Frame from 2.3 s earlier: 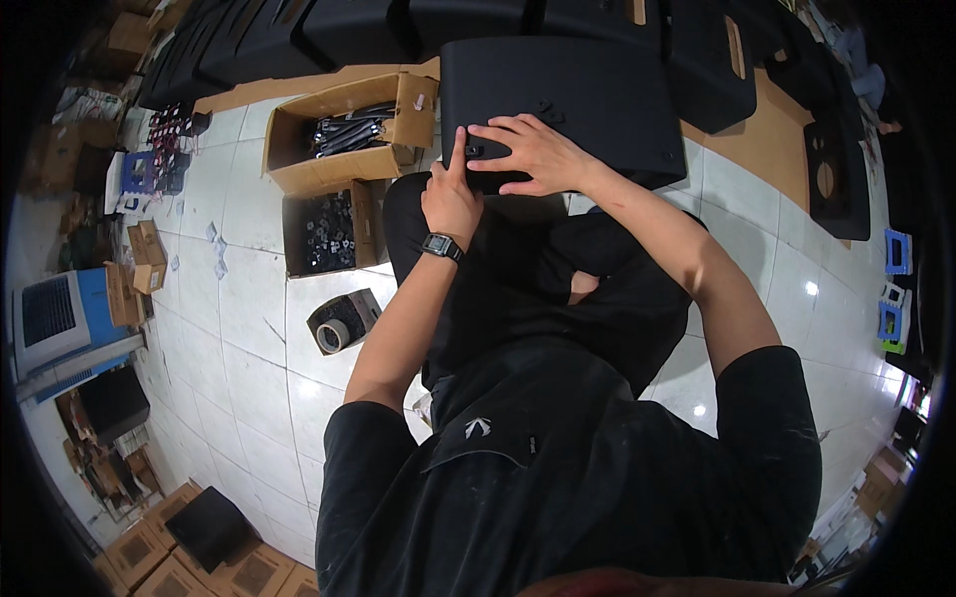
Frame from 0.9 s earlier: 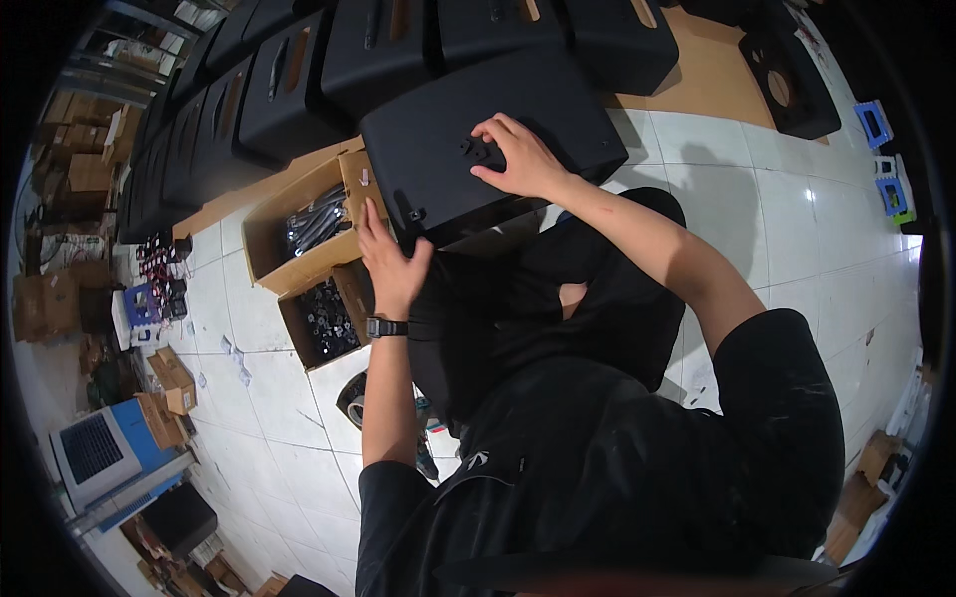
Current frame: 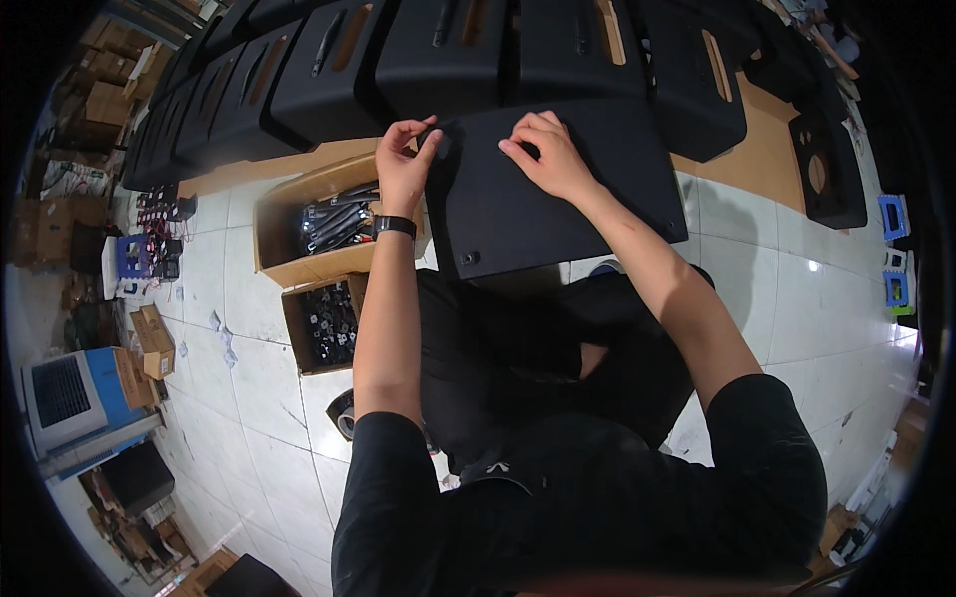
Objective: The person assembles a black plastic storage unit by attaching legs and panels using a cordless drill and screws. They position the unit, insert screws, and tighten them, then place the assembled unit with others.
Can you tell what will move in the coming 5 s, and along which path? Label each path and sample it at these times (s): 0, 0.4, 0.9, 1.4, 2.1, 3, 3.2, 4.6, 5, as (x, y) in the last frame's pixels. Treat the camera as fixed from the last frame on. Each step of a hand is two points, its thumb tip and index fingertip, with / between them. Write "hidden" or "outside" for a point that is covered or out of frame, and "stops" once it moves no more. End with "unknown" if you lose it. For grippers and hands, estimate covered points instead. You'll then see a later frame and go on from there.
left hand: (439, 137)/(426, 130) (451, 145)/(419, 111) (454, 163)/(424, 132) (457, 164)/(427, 135) (459, 168)/(428, 134) (465, 153)/(425, 121) (467, 156)/(425, 126) (443, 145)/(437, 131) (443, 142)/(439, 133)
right hand: (504, 149)/(514, 149) (475, 142)/(455, 112) (467, 150)/(435, 129) (471, 145)/(438, 129) (462, 153)/(425, 130) (469, 139)/(444, 124) stops

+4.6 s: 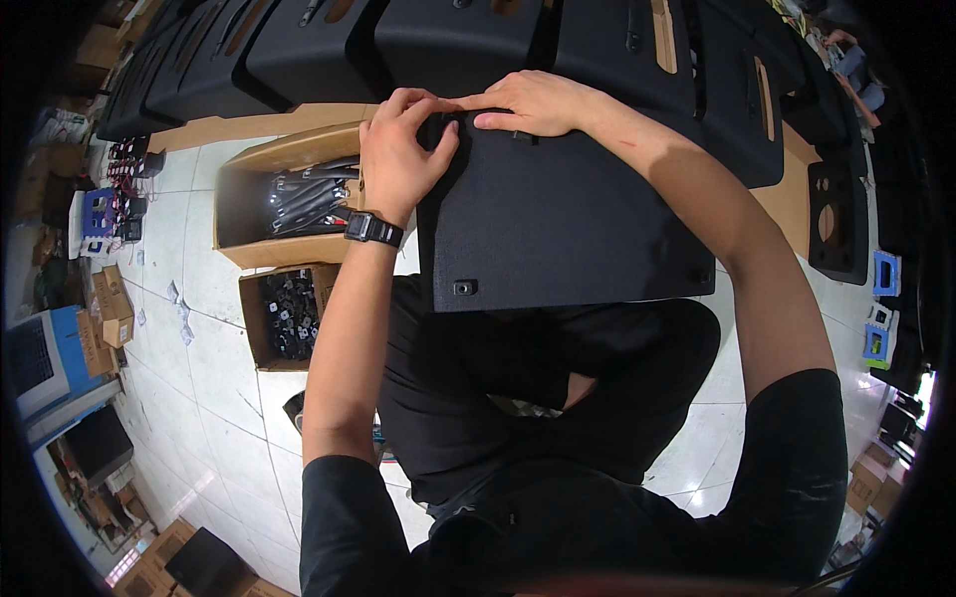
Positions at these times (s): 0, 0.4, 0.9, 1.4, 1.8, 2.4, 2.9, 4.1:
small black rubber foot: (524, 137) (524, 137) (524, 137) (524, 137) (524, 137) (524, 137) (524, 137) (692, 126)
left hand: (450, 128)/(445, 108) (451, 124)/(448, 112) (455, 132)/(419, 96) (465, 143)/(426, 99) (466, 142)/(425, 98) (468, 143)/(427, 98) (469, 142)/(426, 98) (451, 131)/(397, 94)
right hand: (474, 122)/(449, 106) (476, 123)/(454, 105) (475, 123)/(446, 104) (475, 120)/(442, 107) (475, 120)/(443, 106) (465, 121)/(443, 105) (476, 113)/(445, 105) (658, 126)/(660, 108)

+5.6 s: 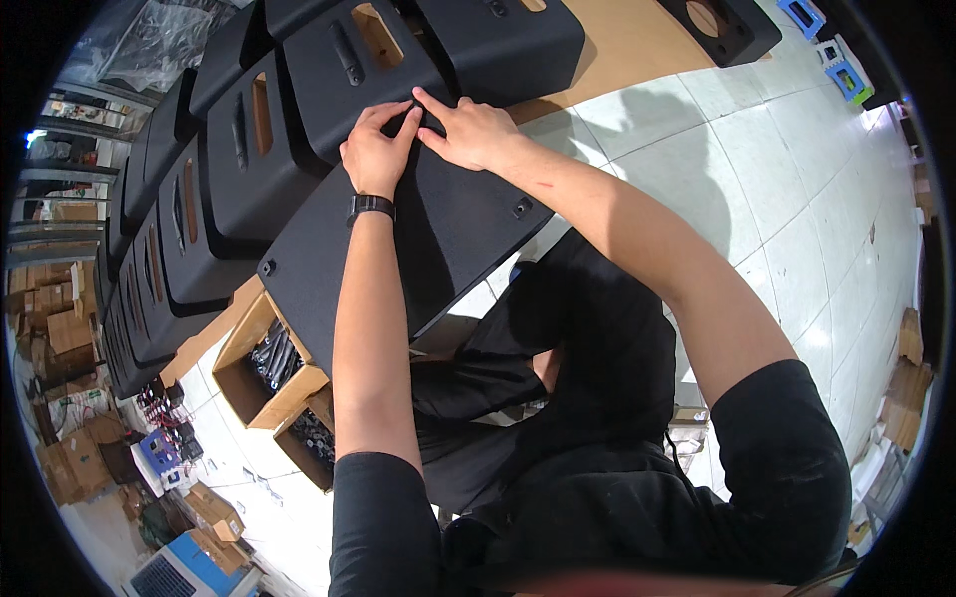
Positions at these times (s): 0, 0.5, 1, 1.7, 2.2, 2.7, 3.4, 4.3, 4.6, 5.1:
left hand: (418, 112)/(405, 104) (413, 120)/(403, 94) (400, 135)/(408, 100) (404, 131)/(410, 95) (420, 112)/(408, 100) (401, 118)/(404, 94) (405, 115)/(410, 85) (386, 510)/(385, 509) (411, 490)/(411, 490) (399, 488)/(392, 487)
right hand: (420, 136)/(420, 94) (417, 136)/(419, 93) (417, 135)/(419, 93) (420, 131)/(420, 88) (418, 134)/(419, 92) (417, 133)/(419, 92) (426, 125)/(423, 84) (477, 102)/(474, 44) (551, 270)/(520, 223) (546, 329)/(525, 298)

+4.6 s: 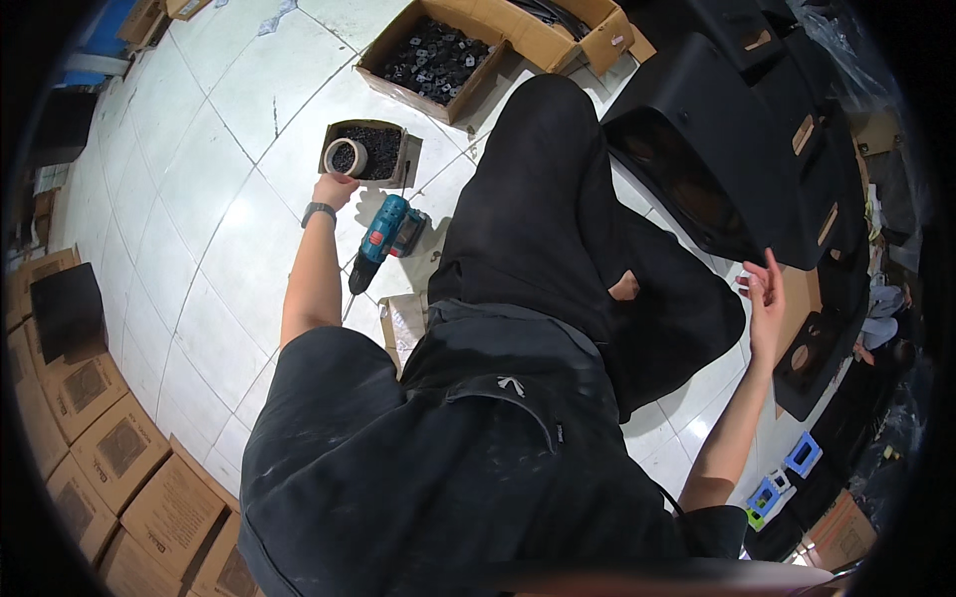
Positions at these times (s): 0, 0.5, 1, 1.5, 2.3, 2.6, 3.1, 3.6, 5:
teal cordless drill: (385, 239) (385, 239) (385, 239) (385, 239) (385, 239) (373, 252) (624, 245) (615, 287) (605, 272)
small black screw: hidden hidden hidden hidden hidden hidden hidden (544, 166) (507, 155)
left hand: (351, 179)/(346, 179) (350, 164)/(346, 155) (349, 165)/(347, 162) (337, 154)/(329, 159) (311, 233)/(313, 220) (237, 277)/(241, 271) (284, 188)/(298, 172) (505, 155)/(515, 149) (484, 148)/(502, 146)
right hand: (756, 273)/(767, 248) (711, 277)/(713, 255) (689, 270)/(689, 248) (666, 258)/(664, 234) (402, 225)/(358, 210) (395, 247)/(384, 239) (616, 285)/(652, 240) (613, 318)/(640, 288) (588, 303)/(592, 259)

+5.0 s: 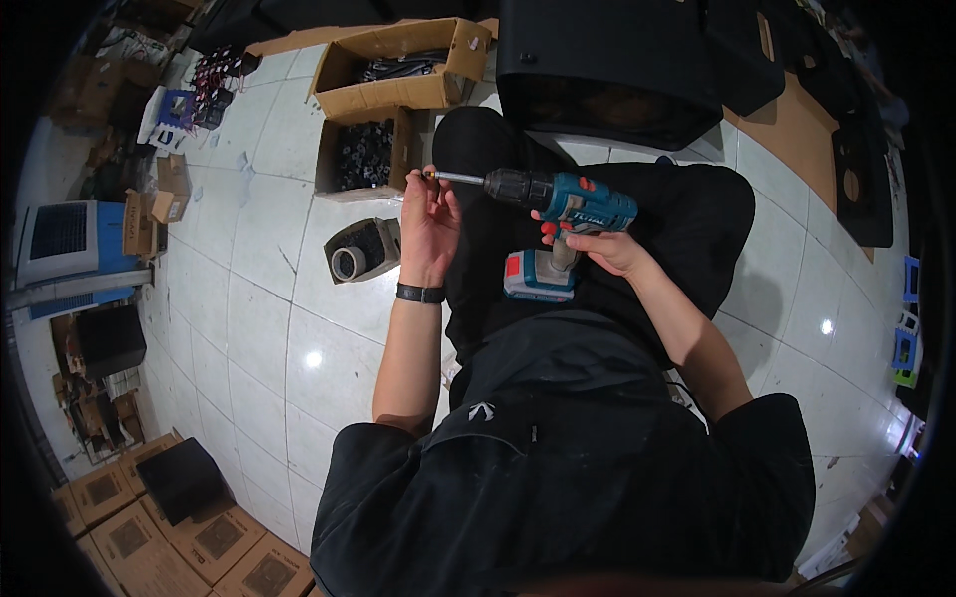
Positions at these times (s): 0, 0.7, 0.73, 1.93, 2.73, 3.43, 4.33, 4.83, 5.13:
teal cordless drill: (565, 209) (566, 217) (567, 215) (671, 136) (655, 95) (611, 33) (593, 30) stops
small black screw: (423, 175) (420, 183) (421, 180) (527, 48) (527, 53) (527, 57) (528, 55) hidden hidden
left hand: (403, 181)/(416, 172) (400, 184)/(414, 176) (400, 183)/(415, 175) (489, 67)/(484, 47) (534, 71)/(532, 64) (536, 82)/(529, 63) (538, 84)/(530, 73) stops
right hand: (566, 244)/(549, 207) (548, 241)/(538, 224) (549, 241)/(538, 224) (655, 141)/(644, 137) (615, 80)/(628, 93) (565, 26)/(576, 30) (554, 22)/(567, 27) stops

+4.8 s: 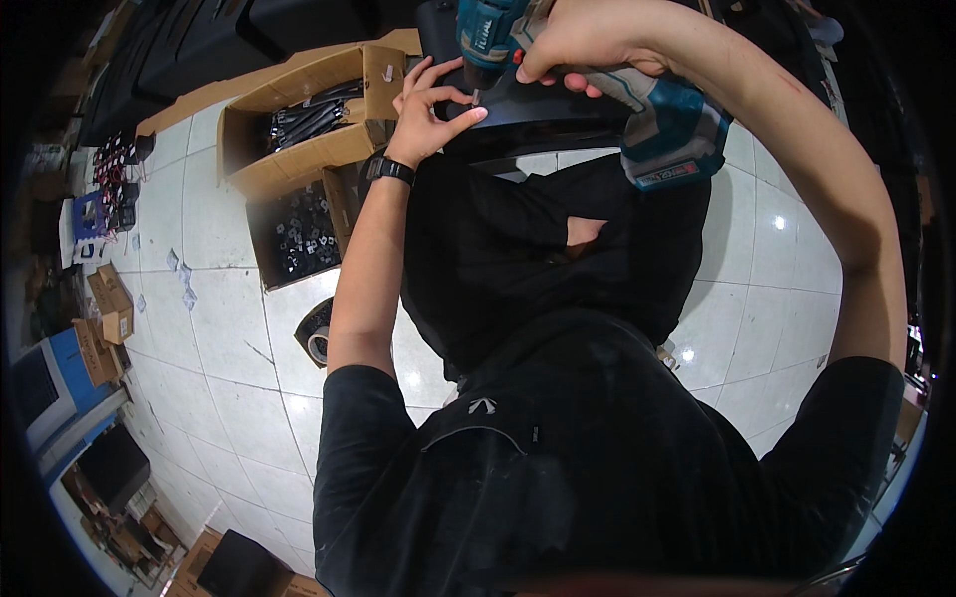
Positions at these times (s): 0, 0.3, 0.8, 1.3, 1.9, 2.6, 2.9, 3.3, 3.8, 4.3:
teal cordless drill: (553, 60) (550, 59) (570, 31) (585, 51) (661, 100) (737, 170) (742, 178) (741, 181) (730, 128) (735, 123)
small black screw: hidden hidden hidden hidden hidden (600, 96) (614, 101) (617, 107) (618, 88) (618, 68)
left hand: (482, 119)/(470, 105) (482, 119)/(469, 106) (457, 143)/(422, 109) (326, 341)/(322, 340) (311, 332)/(311, 341) (590, 102)/(598, 93) (611, 106)/(619, 101) (616, 111)/(625, 106) (612, 87)/(618, 80) (605, 76)/(604, 66)
right hand: (522, 80)/(538, 81) (525, 88)/(539, 86) (555, 78)/(564, 59) (565, 80)/(559, 69) (630, 115)/(640, 108) (714, 187)/(710, 166) (719, 194)/(716, 172) (718, 197)/(715, 177) (711, 148)/(708, 133) (712, 140)/(709, 130)

